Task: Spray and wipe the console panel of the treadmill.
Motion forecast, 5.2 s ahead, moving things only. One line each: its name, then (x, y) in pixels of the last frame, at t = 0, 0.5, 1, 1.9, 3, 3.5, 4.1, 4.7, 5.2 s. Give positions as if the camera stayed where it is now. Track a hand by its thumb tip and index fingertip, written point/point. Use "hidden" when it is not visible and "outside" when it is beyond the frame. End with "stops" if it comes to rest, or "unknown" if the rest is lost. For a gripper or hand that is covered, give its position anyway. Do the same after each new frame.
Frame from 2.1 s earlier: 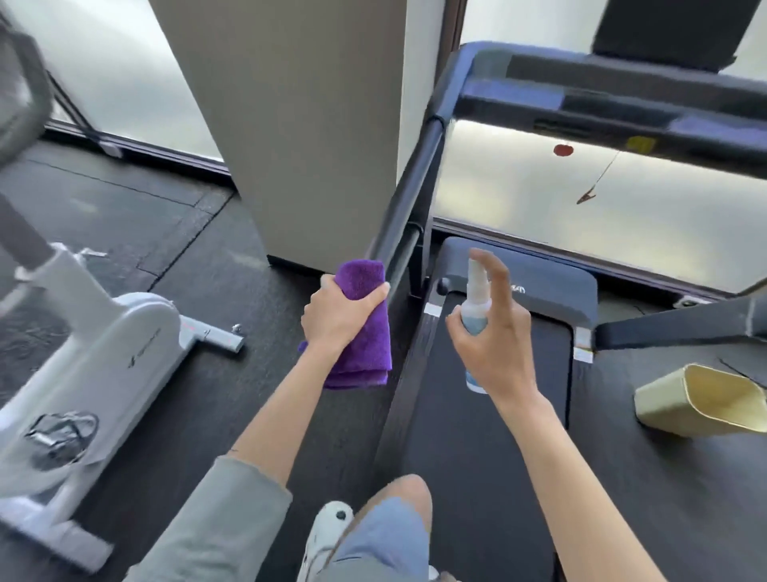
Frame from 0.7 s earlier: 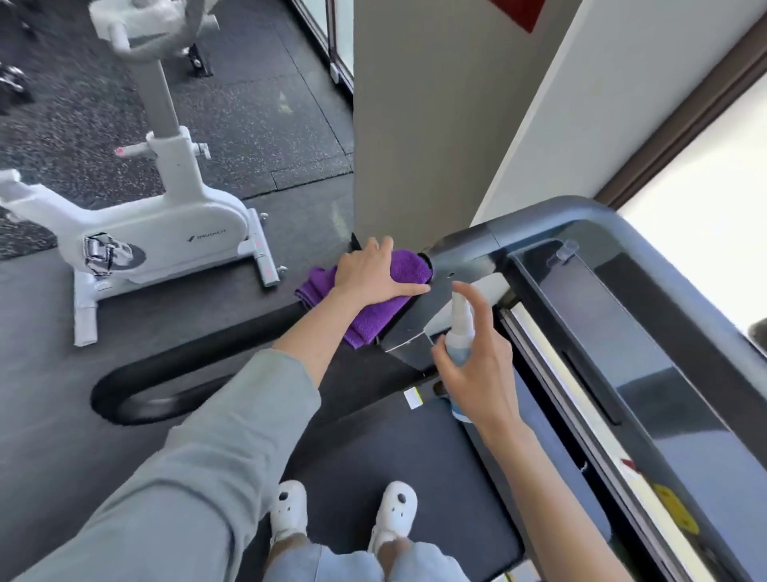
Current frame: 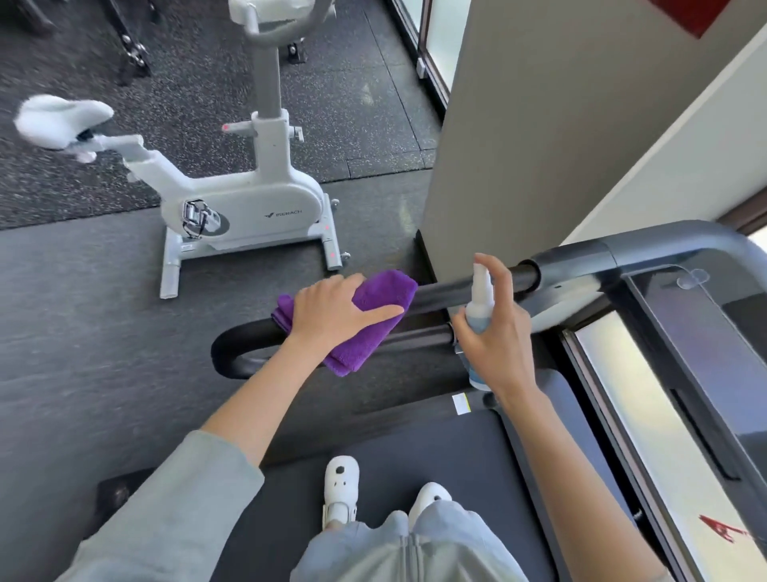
purple cleaning cloth: (352, 318) (355, 318) (266, 341) (480, 288) (549, 262) (541, 270) (541, 272) (608, 254) (601, 256)
small spray bottle with blue label: (479, 325) (466, 333) (408, 307) (648, 341) (759, 323) (761, 322) (716, 286) (763, 316) (764, 313)
left hand: (401, 311)/(362, 296) (416, 313)/(379, 288) (313, 336)/(286, 307) (545, 279)/(498, 258) (612, 247)/(560, 232) (595, 265)/(560, 233) (593, 275)/(552, 232) (655, 267)/(655, 211) (649, 272)/(650, 217)
right hand: (462, 311)/(474, 259) (452, 319)/(464, 268) (394, 295)/(398, 243) (629, 327)/(672, 279) (746, 316)/outside (750, 308)/outside (715, 280)/(757, 237) (742, 290)/outside (738, 287)/outside

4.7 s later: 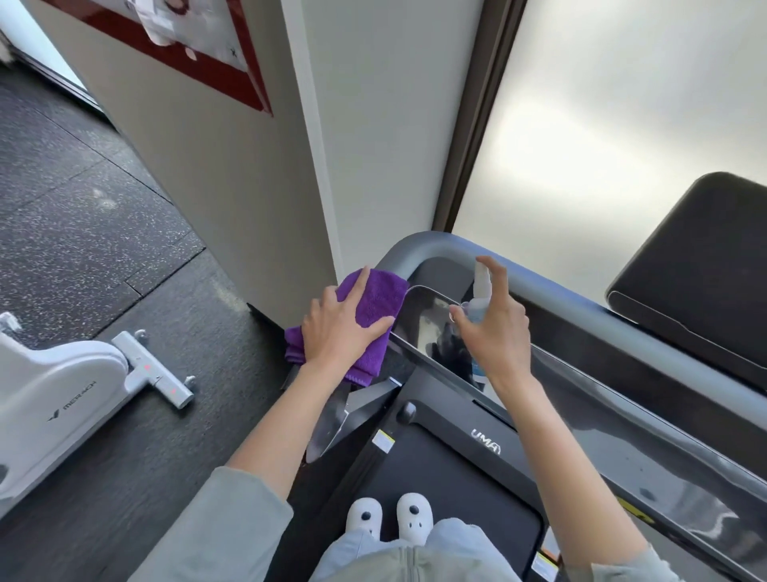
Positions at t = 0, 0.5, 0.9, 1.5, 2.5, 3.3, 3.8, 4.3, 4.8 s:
purple cleaning cloth: (352, 325) (348, 330) (363, 314) (401, 267) (391, 281) (343, 338) stops
small spray bottle with blue label: (479, 319) (479, 314) (501, 320) (514, 327) (508, 342) (432, 289) (459, 304) (526, 399) (517, 406)
left hand: (393, 314)/(363, 262) (394, 317)/(363, 268) (403, 310)/(381, 258) (443, 256)/(423, 216) (425, 279)/(414, 235) (379, 334)/(363, 287) (379, 333)/(364, 288) (382, 333)/(365, 288) (375, 331)/(365, 295)
right hand: (456, 302)/(480, 257) (453, 299)/(479, 255) (475, 300)/(506, 254) (488, 307)/(521, 264) (486, 326)/(514, 276) (422, 288)/(435, 237) (441, 290)/(470, 245) (510, 373)/(537, 331) (514, 393)/(537, 342)

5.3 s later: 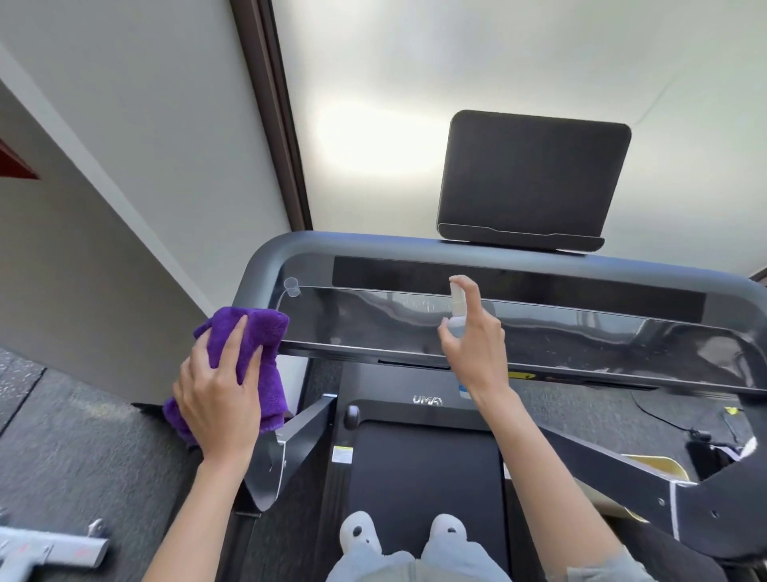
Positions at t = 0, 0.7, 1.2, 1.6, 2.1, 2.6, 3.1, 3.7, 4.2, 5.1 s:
purple cleaning cloth: (235, 373) (359, 360) (405, 361) (454, 362) (499, 359) (542, 362) (567, 369) (413, 311) (365, 320) (370, 310)
small spray bottle with blue label: (460, 336) (560, 357) (602, 366) (662, 387) (737, 396) outside outside (616, 343) (552, 328) (525, 327)
left hand: (254, 351)/(238, 324) (376, 342)/(367, 307) (422, 344)/(414, 306) (471, 345)/(466, 308) (516, 344)/(513, 306) (558, 346)/(559, 309) (581, 356)/(584, 317) (428, 292)/(418, 256) (399, 306)/(366, 274) (413, 311)/(388, 270)
right hand: (450, 321)/(452, 279) (545, 340)/(554, 294) (590, 353)/(600, 306) (644, 370)/(664, 332) (720, 378)/(758, 336) outside outside (596, 324)/(614, 279) (533, 315)/(540, 270) (508, 314)/(511, 270)

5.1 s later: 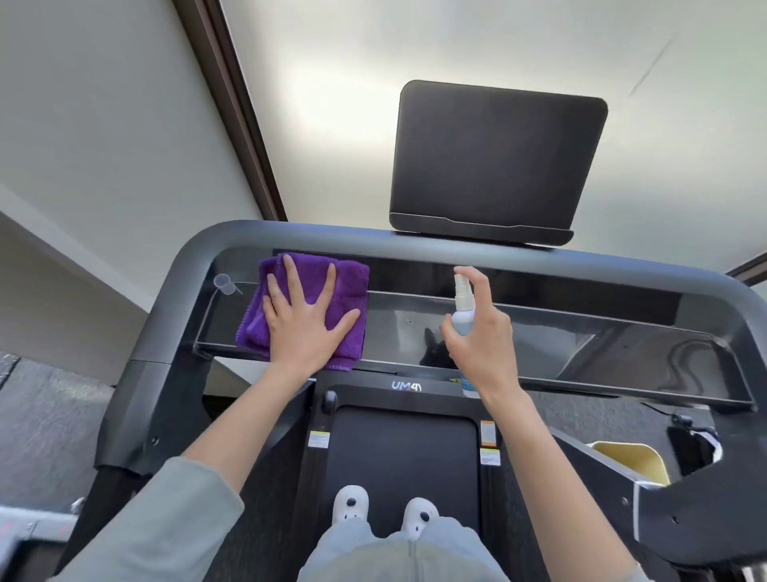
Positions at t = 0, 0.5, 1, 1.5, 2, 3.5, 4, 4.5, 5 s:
purple cleaning cloth: (306, 310) (310, 304) (422, 311) (342, 315) (510, 327) (542, 317) (663, 313) (673, 325) (673, 330)
small spray bottle with blue label: (467, 334) (464, 332) (544, 331) (524, 323) (640, 340) (737, 381) outside outside outside
left hand: (354, 311)/(328, 265) (355, 300)/(316, 257) (473, 302)/(435, 261) (386, 303)/(337, 267) (564, 324)/(528, 281) (593, 321)/(570, 273) (699, 341)/(720, 310) (732, 357)/(743, 312) (736, 367)/(722, 317)
right hand: (451, 318)/(455, 270) (448, 315)/(453, 266) (525, 311)/(541, 267) (506, 308)/(513, 261) (618, 318)/(646, 275) (723, 359)/(760, 321) outside outside outside

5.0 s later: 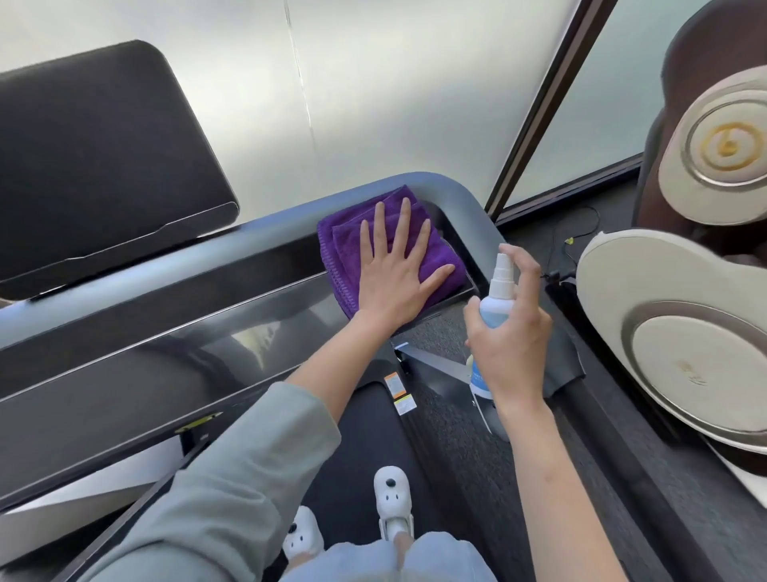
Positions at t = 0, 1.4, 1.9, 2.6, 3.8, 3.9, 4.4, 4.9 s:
purple cleaning cloth: (389, 253) (316, 294) (137, 367) outside (158, 332) (183, 322) (324, 268) (399, 254)
small spray bottle with blue label: (494, 323) (428, 309) (258, 347) (82, 403) (289, 344) (326, 330) (447, 281) (481, 277)
left hand: (447, 264)/(425, 219) (365, 306)/(350, 271) (184, 371)/(180, 323) outside (213, 344)/(221, 294) (238, 333)/(245, 284) (378, 283)/(379, 244) (454, 272)/(439, 239)
right hand: (478, 300)/(496, 250) (409, 285)/(419, 235) (235, 326)/(224, 272) (60, 387)/(36, 328) (274, 319)/(267, 266) (311, 305)/(310, 252) (431, 258)/(444, 208) (463, 256)/(480, 204)

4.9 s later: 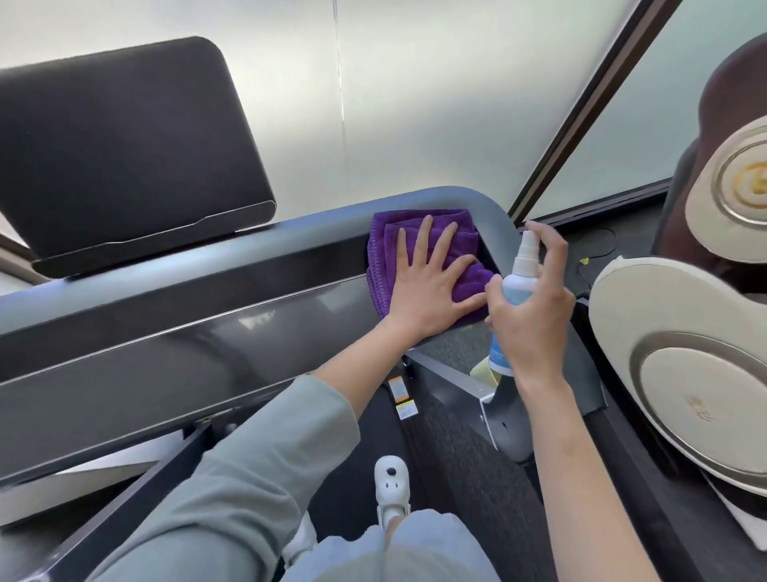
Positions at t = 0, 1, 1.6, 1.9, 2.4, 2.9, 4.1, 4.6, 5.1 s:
purple cleaning cloth: (428, 266) (121, 366) outside (31, 391) (42, 374) (101, 341) (36, 294) (9, 174) outside
small spray bottle with blue label: (515, 301) (237, 373) (118, 413) (159, 398) (172, 360) (206, 239) (198, 247) (216, 233) (209, 214)
left hand: (483, 290)/(469, 255) (163, 389)/(172, 332) (33, 412)/(25, 370) (91, 373)/(59, 333) (104, 332)/(20, 313) (160, 314)/(101, 284) (74, 283)/(15, 244) (40, 159)/outside (19, 97)/outside
right hand: (499, 278)/(523, 229) (223, 346)/(215, 291) (108, 384)/(73, 334) (144, 368)/(116, 317) (151, 339)/(124, 283) (191, 220)/(161, 160) (177, 223)/(156, 162) (200, 213)/(181, 152) (190, 194)/(169, 130)

